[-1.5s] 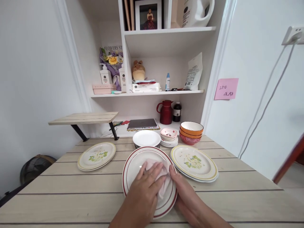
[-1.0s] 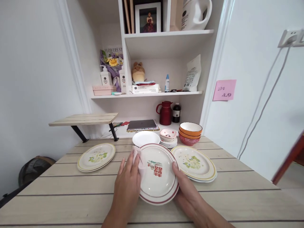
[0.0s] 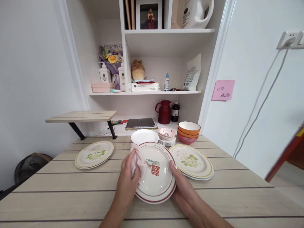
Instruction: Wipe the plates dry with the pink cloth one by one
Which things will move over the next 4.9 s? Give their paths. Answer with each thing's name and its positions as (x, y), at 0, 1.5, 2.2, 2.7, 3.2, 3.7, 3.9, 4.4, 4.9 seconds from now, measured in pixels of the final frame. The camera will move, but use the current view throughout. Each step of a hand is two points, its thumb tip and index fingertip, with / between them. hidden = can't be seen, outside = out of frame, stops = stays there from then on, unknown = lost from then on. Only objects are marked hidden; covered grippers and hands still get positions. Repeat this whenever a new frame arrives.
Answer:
red-rimmed white plate: (153, 172) (151, 182) (149, 181) (160, 164) (148, 182) (162, 160) (154, 174) (150, 178) (158, 169)
pink cloth: (137, 161) (138, 160) (159, 164) (146, 164) (147, 161) (152, 165) (141, 163) (157, 172) (143, 163)
left hand: (137, 166)/(134, 151) (133, 165)/(127, 147) (163, 188)/(169, 168) (150, 176)/(151, 170) (152, 180)/(156, 164) (156, 180)/(159, 166) (147, 173)/(147, 159) (166, 197)/(166, 170) (148, 174)/(148, 158)
right hand: (170, 160)/(161, 157) (162, 167)/(152, 170) (169, 162)/(156, 162) (178, 155)/(164, 154) (163, 164)/(153, 163) (181, 153)/(168, 152) (171, 159)/(160, 158) (168, 160)/(158, 159) (175, 156)/(165, 154)

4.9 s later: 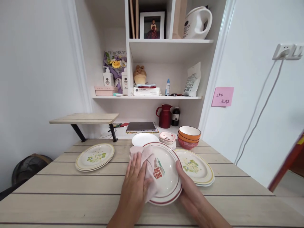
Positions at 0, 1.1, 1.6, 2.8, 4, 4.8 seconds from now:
red-rimmed white plate: (159, 173) (162, 166) (151, 185) (153, 180) (151, 188) (164, 165)
pink cloth: (144, 167) (159, 172) (145, 165) (150, 164) (148, 165) (163, 173)
left hand: (149, 178)/(149, 162) (160, 189)/(164, 174) (146, 177)/(149, 163) (155, 184)/(156, 166) (153, 183)/(153, 164) (160, 197)/(168, 184)
right hand: (176, 161)/(166, 158) (183, 158)/(168, 156) (168, 166)/(156, 165) (174, 162)/(158, 162) (167, 167)/(155, 165) (186, 154)/(166, 156)

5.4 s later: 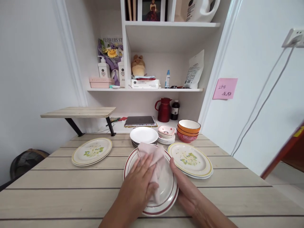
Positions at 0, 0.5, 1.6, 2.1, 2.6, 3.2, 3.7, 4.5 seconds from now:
red-rimmed white plate: (151, 180) (164, 159) (163, 159) (154, 179) (161, 166) (161, 159) (159, 169) (166, 155)
pink cloth: (153, 164) (162, 168) (167, 171) (136, 156) (139, 160) (139, 167) (134, 152) (146, 166)
left hand: (158, 187)/(159, 165) (165, 193)/(169, 175) (169, 198)/(173, 181) (137, 164)/(135, 149) (144, 163)/(137, 154) (149, 167)/(150, 160) (142, 166)/(140, 160) (159, 174)/(161, 192)
right hand: (170, 158)/(158, 157) (184, 148)/(166, 150) (186, 148)/(164, 150) (167, 162)/(158, 158) (173, 156)/(168, 153) (171, 158)/(167, 152) (171, 164)/(167, 150) (179, 153)/(174, 149)

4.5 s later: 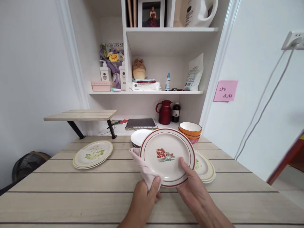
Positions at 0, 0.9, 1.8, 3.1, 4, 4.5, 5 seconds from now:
red-rimmed white plate: (167, 158) (161, 164) (161, 175) (157, 178) (153, 172) (158, 178) (159, 165)
pink cloth: (147, 170) (140, 176) (134, 170) (131, 172) (124, 170) (131, 172) (140, 181)
left hand: (160, 178)/(162, 196) (142, 168)/(141, 158) (144, 169)/(141, 165) (141, 169)/(141, 160) (137, 167)/(135, 158) (141, 168)/(139, 159) (150, 169)/(148, 163)
right hand: (180, 156)/(175, 152) (175, 160)/(170, 155) (177, 161)/(174, 151) (172, 164)/(167, 158) (176, 166)/(168, 155) (174, 163)/(169, 157) (173, 161)/(166, 157)

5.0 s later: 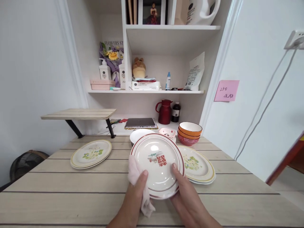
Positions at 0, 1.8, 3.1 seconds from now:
red-rimmed white plate: (157, 166) (159, 174) (209, 165)
pink cloth: (138, 182) hidden (141, 174)
right hand: (172, 162)/(165, 157) (177, 161)/(169, 155) (221, 159)/(223, 154)

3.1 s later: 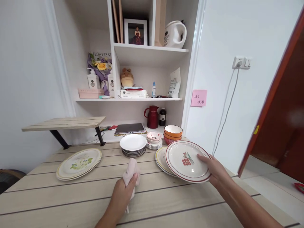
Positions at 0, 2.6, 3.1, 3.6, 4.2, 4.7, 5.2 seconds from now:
red-rimmed white plate: (188, 161) (184, 162) (181, 161) (180, 161) (179, 161) (177, 160) (174, 161)
pink cloth: (131, 177) hidden (138, 181) stops
right hand: (196, 155)/(198, 151) (198, 158)/(199, 169) (198, 158)/(196, 165) (200, 159)/(201, 161) (196, 161)/(197, 164) (193, 163)/(192, 165) (192, 164)/(189, 160)

